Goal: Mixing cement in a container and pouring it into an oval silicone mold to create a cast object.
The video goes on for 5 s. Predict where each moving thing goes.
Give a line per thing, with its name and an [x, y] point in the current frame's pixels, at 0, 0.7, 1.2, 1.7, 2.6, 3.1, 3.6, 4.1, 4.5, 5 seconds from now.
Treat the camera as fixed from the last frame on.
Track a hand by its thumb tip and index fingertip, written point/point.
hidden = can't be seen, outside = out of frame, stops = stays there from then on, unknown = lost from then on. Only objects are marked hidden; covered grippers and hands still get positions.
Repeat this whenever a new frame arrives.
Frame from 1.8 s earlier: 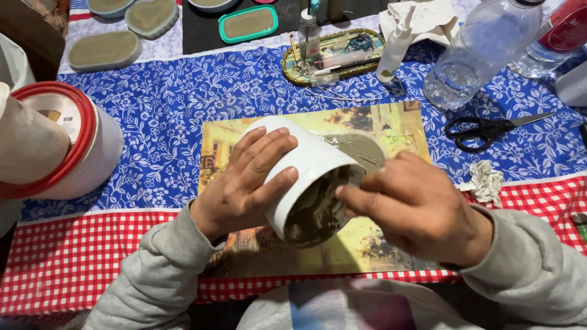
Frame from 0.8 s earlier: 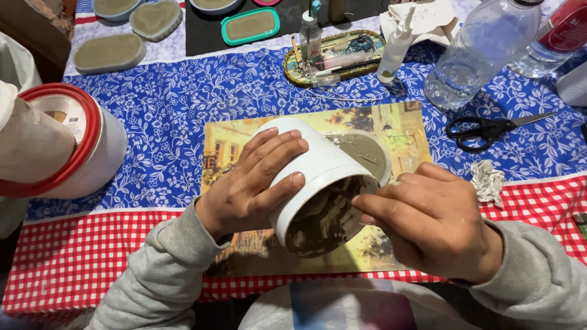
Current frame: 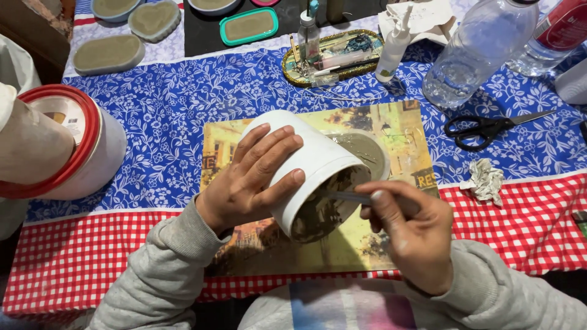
white plastic mixing container: [305, 174] [300, 167] [307, 171] [293, 159] [299, 168] [302, 175] [300, 177] [296, 177] [295, 179] [299, 186]
metal spoon: [353, 197] [361, 191] [345, 198] [368, 182] [339, 192] [341, 185] [350, 172] stops
left hand: [301, 191]/[301, 172] [298, 190]/[304, 165] [295, 183]/[317, 168] [291, 173]/[294, 146] [301, 195]/[305, 147] [299, 218]/[306, 144] [291, 228]/[306, 145] [283, 226]/[302, 140] [288, 224]/[301, 140] [273, 233]/[305, 142]
right hand: [372, 198]/[362, 191] [397, 180]/[379, 184] [361, 204]/[360, 197] [406, 179]/[392, 176] [353, 200]/[351, 186] [369, 205]/[346, 182] [386, 193]/[367, 169] [396, 180]/[376, 159] [397, 177]/[373, 163] [397, 176]/[378, 157]

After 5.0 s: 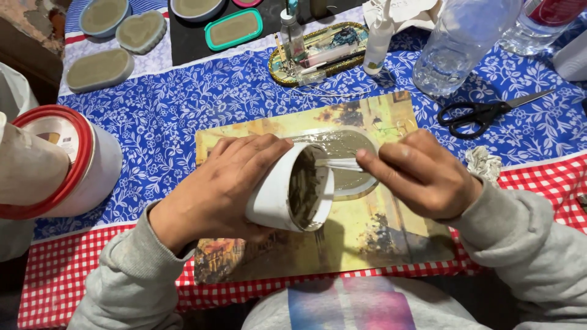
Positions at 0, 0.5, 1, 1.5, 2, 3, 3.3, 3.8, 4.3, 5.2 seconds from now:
white plastic mixing container: [286, 185] [285, 195] [284, 198] [273, 199] [264, 212] [253, 238] [249, 237] [255, 241] [248, 223] [265, 213]
metal spoon: [339, 164] [326, 171] [319, 180] [334, 184] [328, 200] [335, 188] [339, 196] [331, 195] [333, 205] [327, 182]
left hand: [265, 234]/[288, 141] [258, 244]/[295, 148] [258, 241]/[297, 147] [244, 243]/[286, 146] [235, 243]/[292, 163] [217, 235]/[295, 207] [212, 232]/[289, 207] [221, 232]/[300, 211] [210, 235]/[286, 192] [238, 234]/[294, 178]
right hand: [386, 169]/[363, 151] [363, 177]/[347, 155] [358, 183]/[341, 166] [382, 184]/[367, 167] [372, 192]/[356, 183] [387, 176]/[373, 164] [384, 178]/[378, 171] [377, 179]/[364, 172] [403, 189]/[376, 179] [350, 187]/[357, 166]

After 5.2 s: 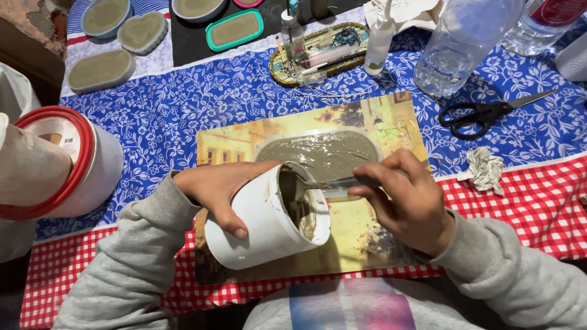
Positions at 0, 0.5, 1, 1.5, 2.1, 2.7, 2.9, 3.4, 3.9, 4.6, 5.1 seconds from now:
white plastic mixing container: [268, 215] [267, 223] [269, 218] [272, 215] [281, 182] [288, 172] [285, 157] [195, 138] [196, 161] [203, 159] [211, 161]
metal spoon: [330, 184] [331, 188] [330, 187] [329, 191] [352, 192] [332, 173] [327, 167] [364, 134] [367, 162] [369, 168] [374, 159]
left hand: [241, 236]/[297, 180] [241, 243]/[302, 189] [242, 241]/[300, 179] [246, 239]/[300, 174] [283, 217]/[263, 140] [292, 204]/[282, 142] [295, 183]/[285, 133] [230, 163]/[156, 125] [233, 185]/[159, 150] [240, 187]/[166, 145] [244, 194]/[174, 146]
right hand: [353, 189]/[361, 168] [354, 190]/[361, 168] [349, 194]/[356, 172] [348, 199]/[354, 177] [379, 209]/[388, 188] [353, 186]/[335, 161] [334, 179]/[335, 159] [408, 143]/[411, 136] [409, 164]/[406, 171] [406, 166]/[403, 172] [413, 157]/[411, 167]

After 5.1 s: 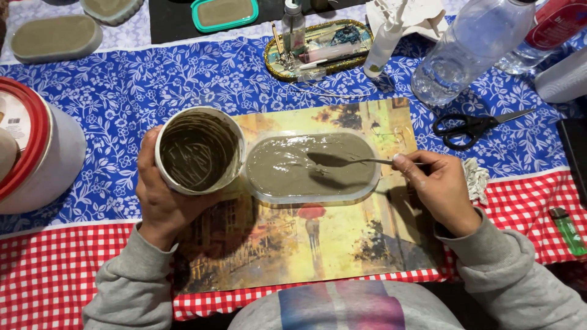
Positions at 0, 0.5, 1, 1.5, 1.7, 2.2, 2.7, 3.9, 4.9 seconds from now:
white plastic mixing container: [200, 152] [236, 174] [250, 189] [176, 116] [179, 114] [172, 110] stops
metal spoon: [365, 160] [374, 176] [273, 185] [195, 86] [168, 73] [157, 73] stops
left hand: [231, 189]/[157, 132] [253, 205]/[201, 147] [273, 227]/[218, 152] [212, 141]/[146, 113] [213, 144]/[152, 116] [231, 161]/[237, 173] [234, 162]/[241, 171] [230, 169]/[234, 179] [230, 174]/[232, 184]
right hand: [399, 160]/[395, 169] [419, 177]/[421, 162] [288, 191]/[282, 142] [383, 134]/[385, 135] [379, 141]/[383, 144] [381, 157]/[381, 162] [382, 154]/[383, 160] [389, 156]/[393, 162] [389, 156]/[393, 162]

